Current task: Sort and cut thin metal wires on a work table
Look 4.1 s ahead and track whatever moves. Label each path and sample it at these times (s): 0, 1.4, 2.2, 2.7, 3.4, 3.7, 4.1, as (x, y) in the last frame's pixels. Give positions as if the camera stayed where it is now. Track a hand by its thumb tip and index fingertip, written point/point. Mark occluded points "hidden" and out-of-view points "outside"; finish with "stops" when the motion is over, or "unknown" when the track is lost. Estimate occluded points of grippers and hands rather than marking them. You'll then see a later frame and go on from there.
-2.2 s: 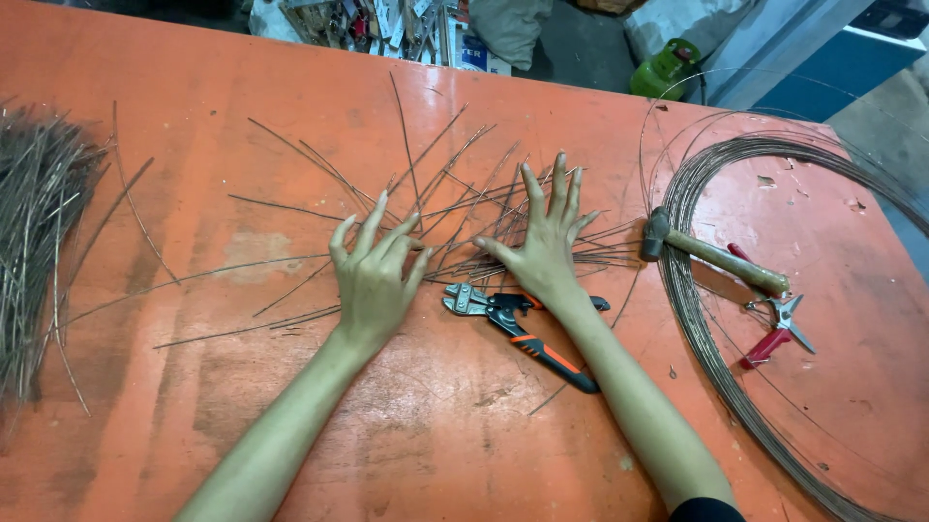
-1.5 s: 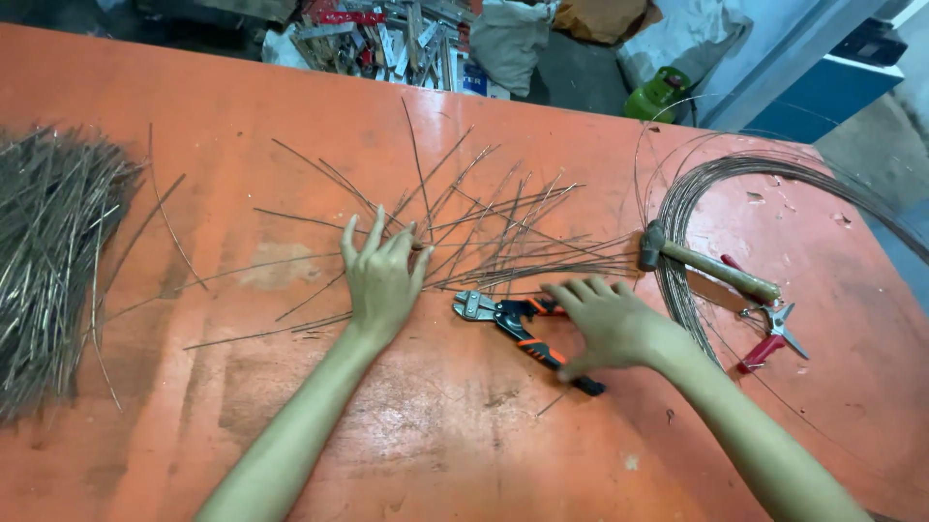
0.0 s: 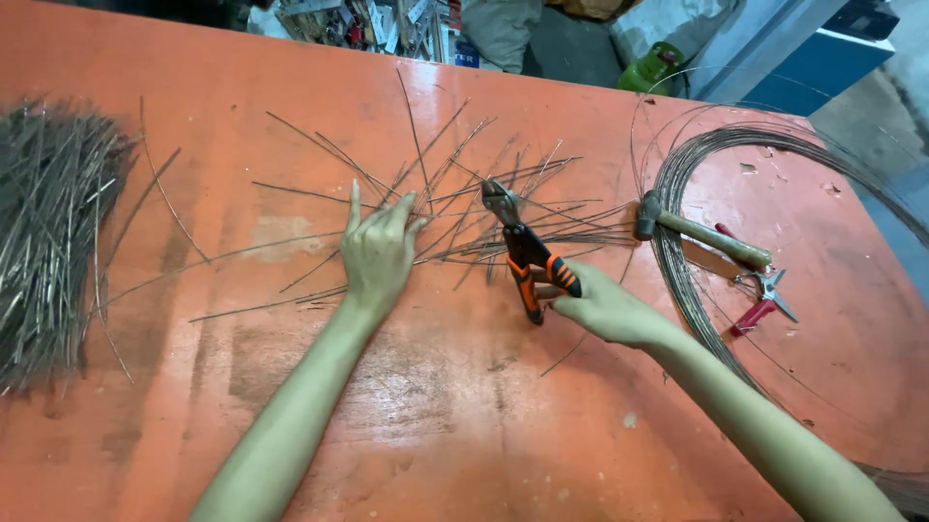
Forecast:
orange and black bolt cutters: (523, 249) (501, 267) (495, 259) (492, 260) (488, 261) (499, 269) (495, 281)
long thin metal wire: (305, 238) (313, 228) (311, 221) (314, 209) (313, 203) (300, 196) (302, 203)
left hand: (426, 220)/(414, 196) (454, 207)/(444, 193) (445, 197)/(431, 198) (448, 192)/(422, 208) (442, 197)/(420, 193) (424, 198)/(405, 190) (434, 206)/(414, 198)
right hand: (546, 306)/(514, 281) (515, 314)/(507, 309) (500, 300)/(495, 300) (511, 311)/(491, 309) (483, 300)/(489, 297) (506, 304)/(528, 270) (601, 158)/(697, 107)

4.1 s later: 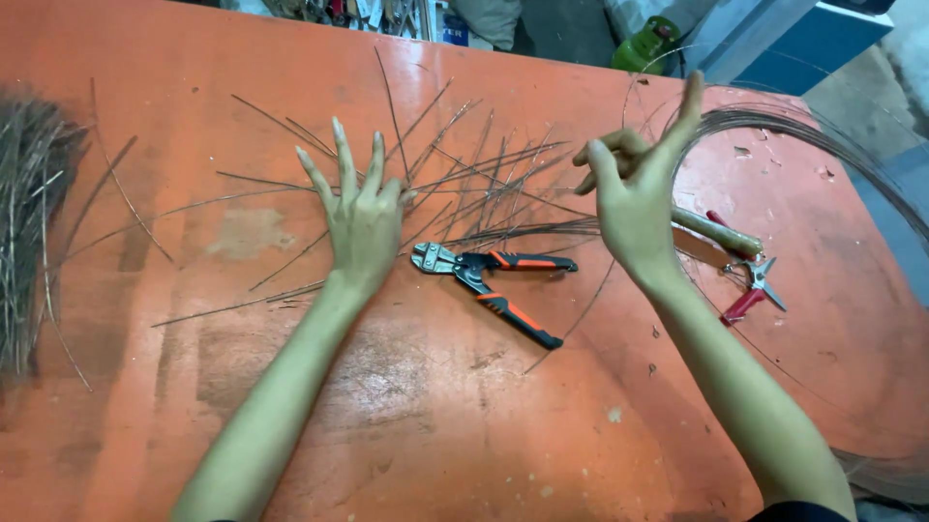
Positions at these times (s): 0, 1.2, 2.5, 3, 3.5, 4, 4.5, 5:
long thin metal wire: (276, 190) (306, 200) (305, 257) (292, 243) (293, 233) (309, 225) (297, 231) (287, 212)
left hand: (418, 192)/(396, 185) (436, 193)/(437, 194) (454, 228)/(434, 233) (421, 217)/(406, 218) (420, 207)/(404, 207) (446, 204)/(431, 210) (456, 204)/(431, 214) (452, 194)/(415, 188)
right hand: (594, 143)/(699, 86) (519, 203)/(521, 202) (463, 221)/(492, 223) (479, 202)/(507, 208) (475, 201)/(514, 203) (475, 198)/(512, 206) (478, 199)/(508, 207) (478, 191)/(505, 199)

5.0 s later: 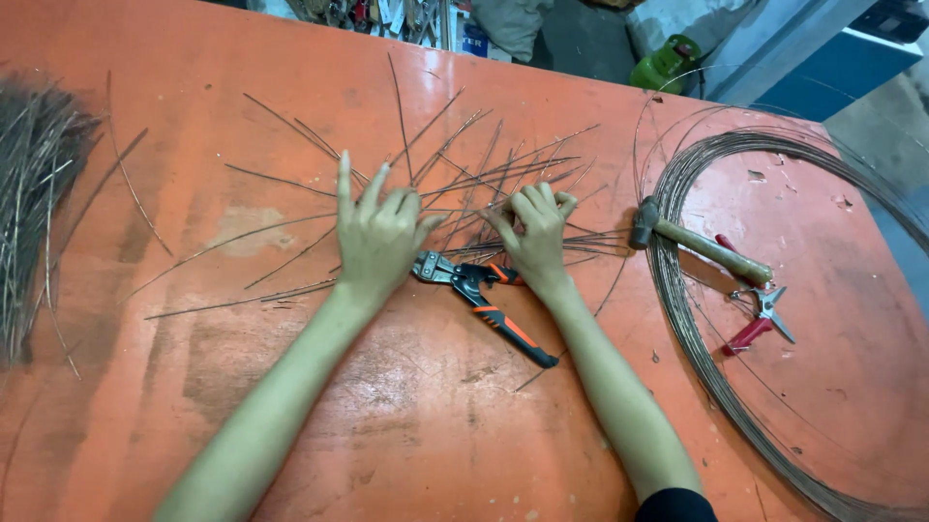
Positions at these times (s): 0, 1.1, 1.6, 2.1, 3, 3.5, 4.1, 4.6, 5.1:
long thin metal wire: (283, 222) (264, 252) (279, 251) (279, 247) (276, 249) (265, 257) (261, 260) (253, 261) (239, 264)
left hand: (452, 212)/(415, 204) (407, 212)/(384, 212) (415, 215)/(390, 218) (415, 215)/(391, 209) (408, 217)/(389, 214) (410, 217)/(386, 214) (412, 214)/(385, 214) (411, 214)/(385, 211) (398, 213)/(373, 214)
right hand: (480, 210)/(506, 219) (493, 204)/(500, 168) (432, 216)/(486, 145) (439, 218)/(460, 193) (440, 214)/(501, 143) (438, 215)/(498, 144) (437, 217)/(497, 144) (439, 213)/(498, 146) (525, 361)/(530, 269)

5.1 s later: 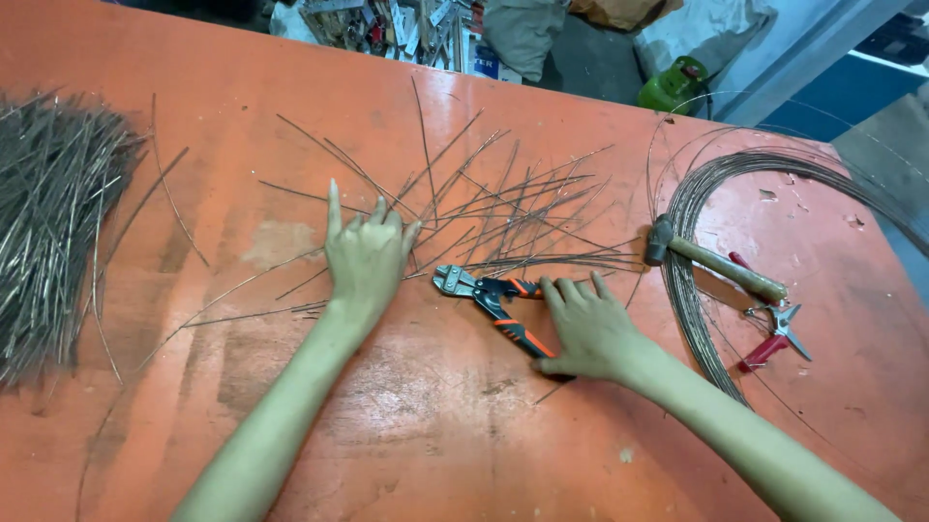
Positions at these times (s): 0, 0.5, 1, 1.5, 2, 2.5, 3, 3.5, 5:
orange and black bolt cutters: (495, 299) (495, 282) (485, 296) (469, 286) (479, 286) (493, 287) (489, 316) (486, 309) (486, 309)
long thin metal wire: (269, 270) (261, 266) (247, 278) (246, 293) (251, 295) (229, 276) (243, 322) (301, 328) (271, 278)
left hand: (418, 224)/(395, 224) (409, 218)/(384, 221) (404, 219)/(381, 224) (417, 227)/(398, 227) (413, 228)/(407, 231) (384, 216)/(378, 216) (447, 262)/(467, 206) (389, 250)/(401, 230) (425, 241)/(421, 229)
right hand: (538, 369)/(543, 279) (524, 331)/(519, 319) (490, 342)/(473, 329) (475, 333)/(466, 324) (483, 335)/(471, 330) (492, 327)/(494, 320) (488, 326)/(517, 260) (575, 234)/(592, 246) (515, 204)/(534, 222)

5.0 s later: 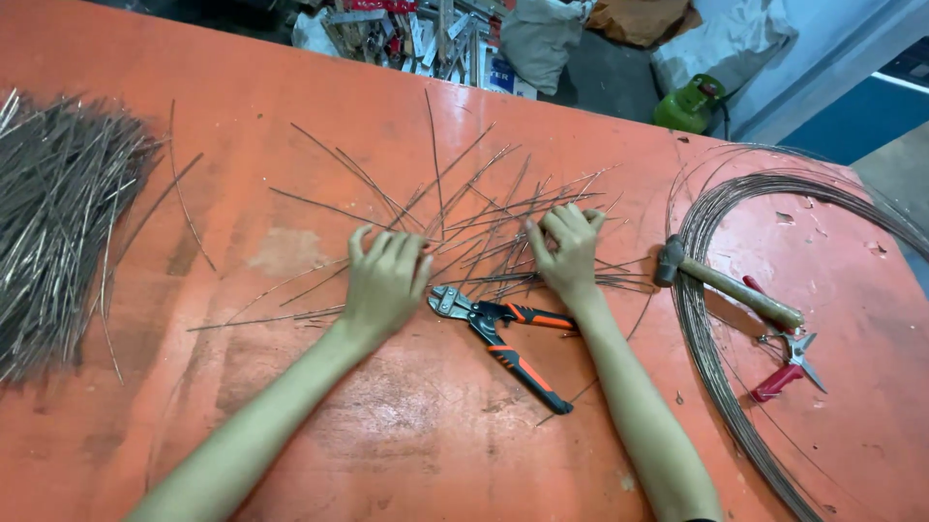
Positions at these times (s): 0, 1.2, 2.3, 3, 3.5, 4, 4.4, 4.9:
orange and black bolt cutters: (491, 323) (491, 323) (491, 323) (491, 323) (491, 323) (498, 324) (504, 316) (497, 285)
long thin metal wire: (276, 287) (274, 274) (284, 292) (274, 295) (267, 299) (246, 312) stops
left hand: (431, 255)/(427, 243) (387, 246)/(388, 234) (418, 254)/(405, 255) (420, 251)/(401, 256) (417, 253)/(394, 257) (414, 253)/(393, 256) (404, 251)/(402, 241) (396, 252)/(398, 240)
right hand: (524, 220)/(542, 239) (515, 217)/(525, 209) (462, 248)/(510, 177) (459, 248)/(505, 178) (462, 254)/(507, 189) (530, 399)/(542, 305) (540, 350)/(531, 308) (517, 344)/(492, 302)

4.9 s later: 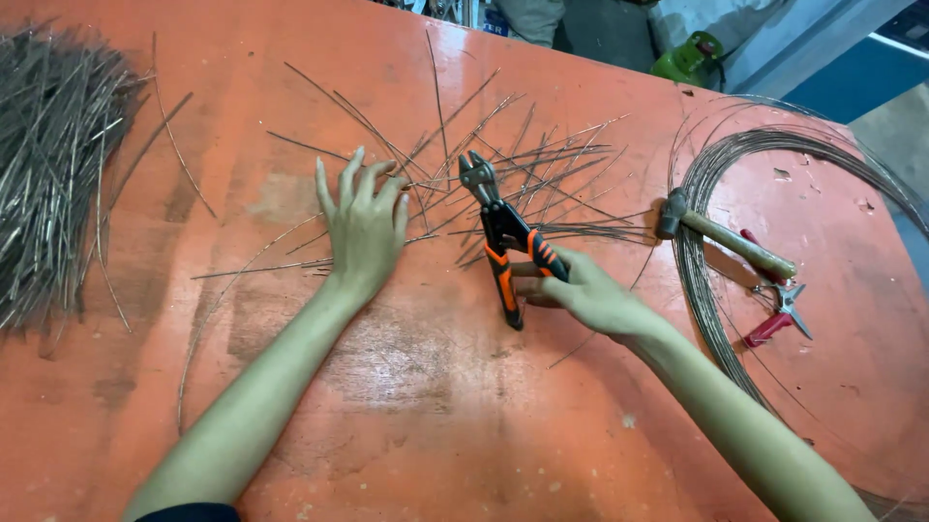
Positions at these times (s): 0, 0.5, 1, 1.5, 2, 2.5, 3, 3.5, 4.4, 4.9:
orange and black bolt cutters: (505, 232) (520, 275) (511, 253) (493, 259) (491, 257) (484, 249) (488, 256) (507, 291) stops
long thin metal wire: (254, 258) (246, 262) (252, 261) (256, 258) (259, 261) (257, 258) (255, 265) (250, 263) (362, 346) (253, 174)
left hand: (403, 197)/(405, 185) (405, 195)/(407, 183) (408, 196)/(409, 184) (416, 195)/(418, 180) (416, 196)/(419, 180) (415, 197)/(422, 178) (416, 204)/(420, 190) (405, 205)/(416, 177) (418, 219)/(408, 216) (422, 78)/(404, 72)
right hand: (529, 286)/(503, 247) (546, 324)/(538, 306) (502, 302)/(499, 290) (484, 298)/(487, 303) (483, 292)/(485, 300) (478, 297)/(489, 306) (483, 297)/(486, 300) (523, 334)/(545, 276) (602, 171)/(629, 176) (601, 172)/(616, 178)

